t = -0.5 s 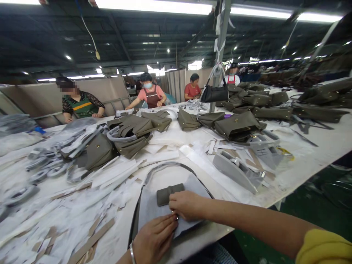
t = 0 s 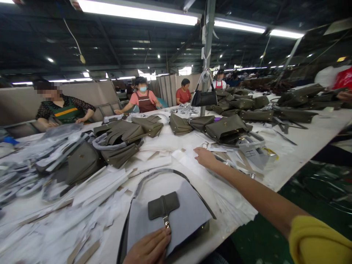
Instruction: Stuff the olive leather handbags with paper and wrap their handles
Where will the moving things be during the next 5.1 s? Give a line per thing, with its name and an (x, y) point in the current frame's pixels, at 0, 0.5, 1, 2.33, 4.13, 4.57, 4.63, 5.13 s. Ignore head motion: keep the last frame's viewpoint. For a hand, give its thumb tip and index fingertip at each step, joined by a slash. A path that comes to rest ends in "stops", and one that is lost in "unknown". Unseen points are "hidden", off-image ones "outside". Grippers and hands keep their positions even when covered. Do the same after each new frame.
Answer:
white rectangular foam pad: hidden hidden (170, 212) (165, 230) (164, 224) (174, 217) (174, 220) (173, 216)
long white foam wrap: hidden hidden hidden hidden (129, 238) (224, 261) outside (182, 256)
right hand: (195, 157)/(193, 152) (194, 140)/(195, 137) (187, 196)/(180, 189) (175, 249)/(160, 225) (173, 229)/(159, 217) outside/(221, 253) outside/(216, 257) (192, 262)/(181, 251)

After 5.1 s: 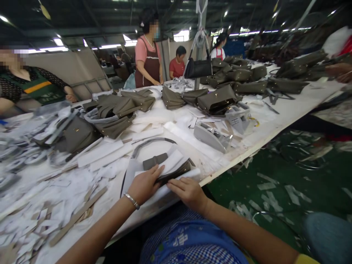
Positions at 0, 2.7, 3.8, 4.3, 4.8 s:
olive leather handbag with tissue cover: (157, 170) (155, 174) (148, 171) (148, 170) (152, 167)
white rectangular foam pad: (162, 167) (155, 173) (149, 168) (145, 166) (151, 164)
long white foam wrap: (168, 188) (155, 195) (137, 198) (132, 197) (138, 196)
left hand: (158, 181)/(164, 166) (162, 185)/(169, 170) (157, 178)/(160, 165) (155, 177)/(155, 163) (159, 174)/(162, 161)
right hand: (174, 190)/(167, 185) (181, 172)/(180, 164) unknown

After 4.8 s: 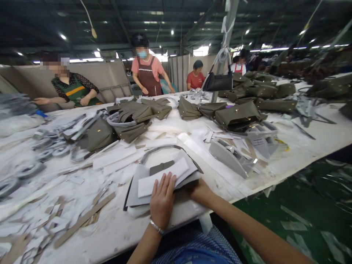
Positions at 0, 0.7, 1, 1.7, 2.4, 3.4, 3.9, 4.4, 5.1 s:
olive leather handbag with tissue cover: (163, 181) (170, 186) (169, 188) (169, 187) (166, 185) (168, 183) stops
white rectangular foam pad: (163, 177) (173, 186) (171, 188) (172, 186) (170, 184) stops
long white foam wrap: (146, 210) (155, 214) stops
clear tape strip: (206, 223) (206, 223) (206, 223) (206, 223) hidden hidden hidden (206, 214) (204, 219)
left hand: (170, 190)/(175, 176) (183, 201)/(187, 188) (182, 204)/(186, 190) (179, 198)/(185, 186) (180, 196)/(185, 183) (190, 196)/(193, 180) (190, 196)/(193, 180) unknown

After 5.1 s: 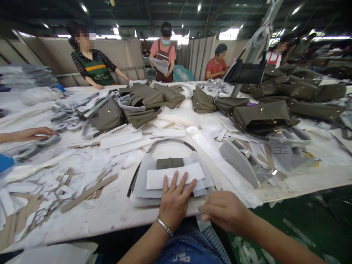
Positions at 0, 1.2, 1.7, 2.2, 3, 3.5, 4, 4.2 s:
clear tape strip: (203, 223) (203, 223) hidden hidden (206, 225) (206, 225) (205, 204) (197, 181)
right hand: (201, 211)/(199, 208) (196, 194)/(190, 170) (194, 180)/(189, 172) (196, 185)/(190, 171) (207, 218)/(198, 214) (212, 234)/(200, 232) (210, 201)/(200, 200) (195, 177)/(193, 177)

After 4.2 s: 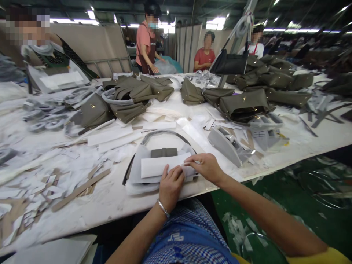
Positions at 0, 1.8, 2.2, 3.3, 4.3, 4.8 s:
clear tape strip: hidden (240, 141) (267, 151) (253, 158) (194, 165) (195, 164)
left hand: (183, 177)/(186, 174) (174, 176)/(186, 166) (179, 177)/(187, 166) (181, 176)/(185, 165) unknown
right hand: (186, 163)/(184, 163) (232, 136)/(238, 143) (267, 148)/(268, 155) (257, 167)/(254, 168) (181, 162)/(187, 160) (182, 161)/(184, 160)

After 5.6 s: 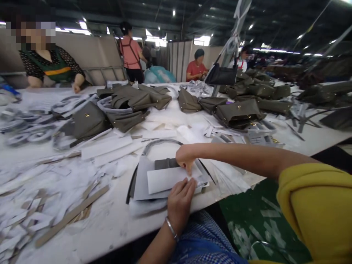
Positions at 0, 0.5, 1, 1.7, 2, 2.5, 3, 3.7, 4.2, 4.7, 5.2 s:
olive leather handbag with tissue cover: (168, 180) (168, 180) (168, 180) (168, 180) (173, 177) (176, 170) (170, 167) (163, 161) (157, 158) (160, 157) (160, 155)
white rectangular foam pad: (172, 178) (172, 178) (172, 178) (172, 178) (176, 175) (180, 167) (172, 166) (160, 153) (154, 150) (156, 149) (157, 148)
clear tape strip: (194, 175) (193, 172) (194, 173) (196, 181) (196, 176) (201, 176) (193, 172) (177, 156) (170, 152) stops
left hand: (191, 191)/(197, 181) (191, 191)/(196, 182) (191, 190)/(196, 181) (188, 199)/(195, 190) (166, 200)/(176, 181) (154, 189)/(168, 177) (151, 186)/(163, 177) (148, 184)/(145, 172) (147, 183)/(140, 171) stops
right hand: (189, 175)/(189, 167) (183, 156)/(182, 152) (185, 174)/(182, 161) (194, 195)/(188, 174) (197, 186)/(188, 172) (198, 190)/(192, 183) (189, 184)/(188, 182) (190, 176)/(183, 170) (210, 153)/(208, 157) (185, 176)/(186, 161) (169, 165)/(165, 161)

